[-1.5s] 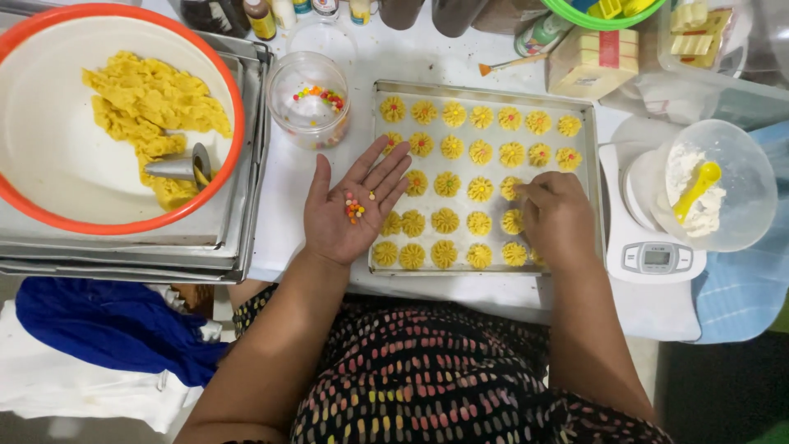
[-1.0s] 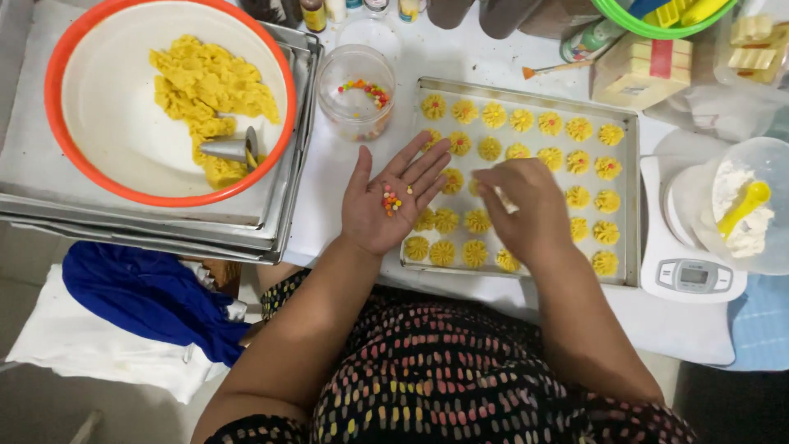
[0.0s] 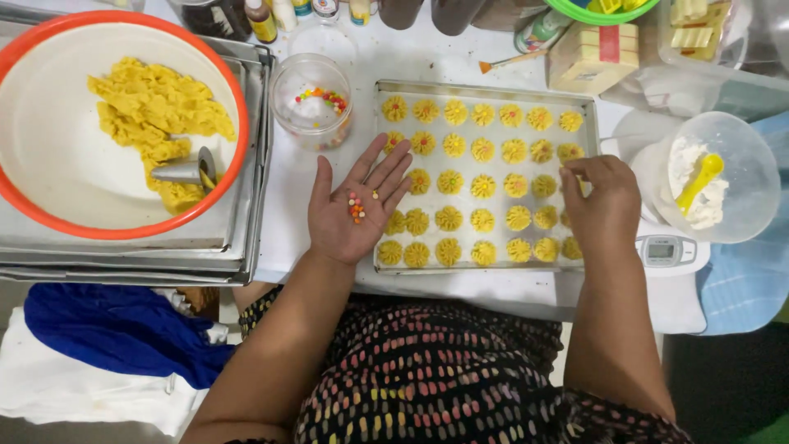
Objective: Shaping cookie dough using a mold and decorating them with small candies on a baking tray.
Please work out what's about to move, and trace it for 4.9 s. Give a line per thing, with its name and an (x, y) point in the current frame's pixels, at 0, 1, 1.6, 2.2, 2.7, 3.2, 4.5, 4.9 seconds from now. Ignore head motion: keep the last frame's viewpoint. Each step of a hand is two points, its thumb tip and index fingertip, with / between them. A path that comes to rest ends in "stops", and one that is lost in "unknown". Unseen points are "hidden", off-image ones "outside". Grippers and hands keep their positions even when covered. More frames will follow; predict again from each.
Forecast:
left hand: (317, 158)/(383, 137) (321, 154)/(385, 134) (321, 156)/(386, 136) (324, 157)/(387, 136) (325, 154)/(390, 134) (347, 162)/(384, 137) (342, 155)/(392, 136) (342, 155)/(392, 137)
right hand: (561, 171)/(565, 168) (569, 187)/(565, 181) (569, 192)/(558, 186) (407, 192)/(398, 188) (365, 194)/(361, 196) (364, 191)/(359, 190) (589, 183)/(589, 180) (603, 191)/(593, 179)

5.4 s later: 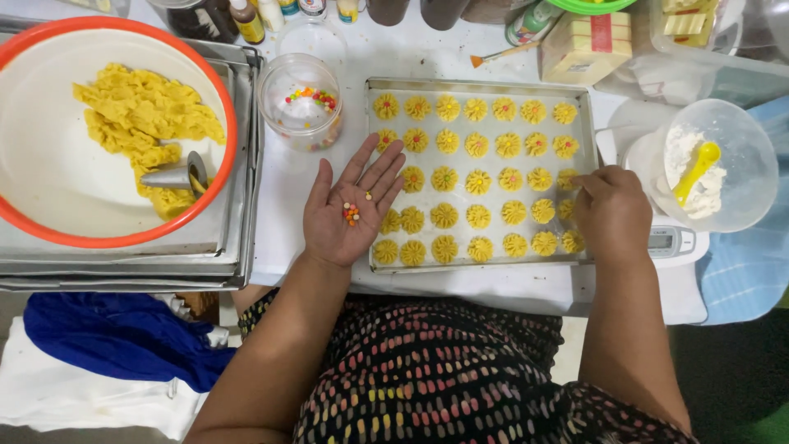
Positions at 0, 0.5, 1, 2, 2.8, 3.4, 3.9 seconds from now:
left hand: (325, 159)/(376, 138) (314, 161)/(373, 135) (314, 162)/(373, 136) (289, 165)/(348, 131) (291, 166)/(352, 132) stops
right hand: (590, 191)/(577, 179) (427, 198)/(420, 191) (356, 212)/(354, 208) (393, 220)/(401, 222) (400, 223)/(399, 224) (354, 215)/(352, 208) (344, 207)/(340, 200)

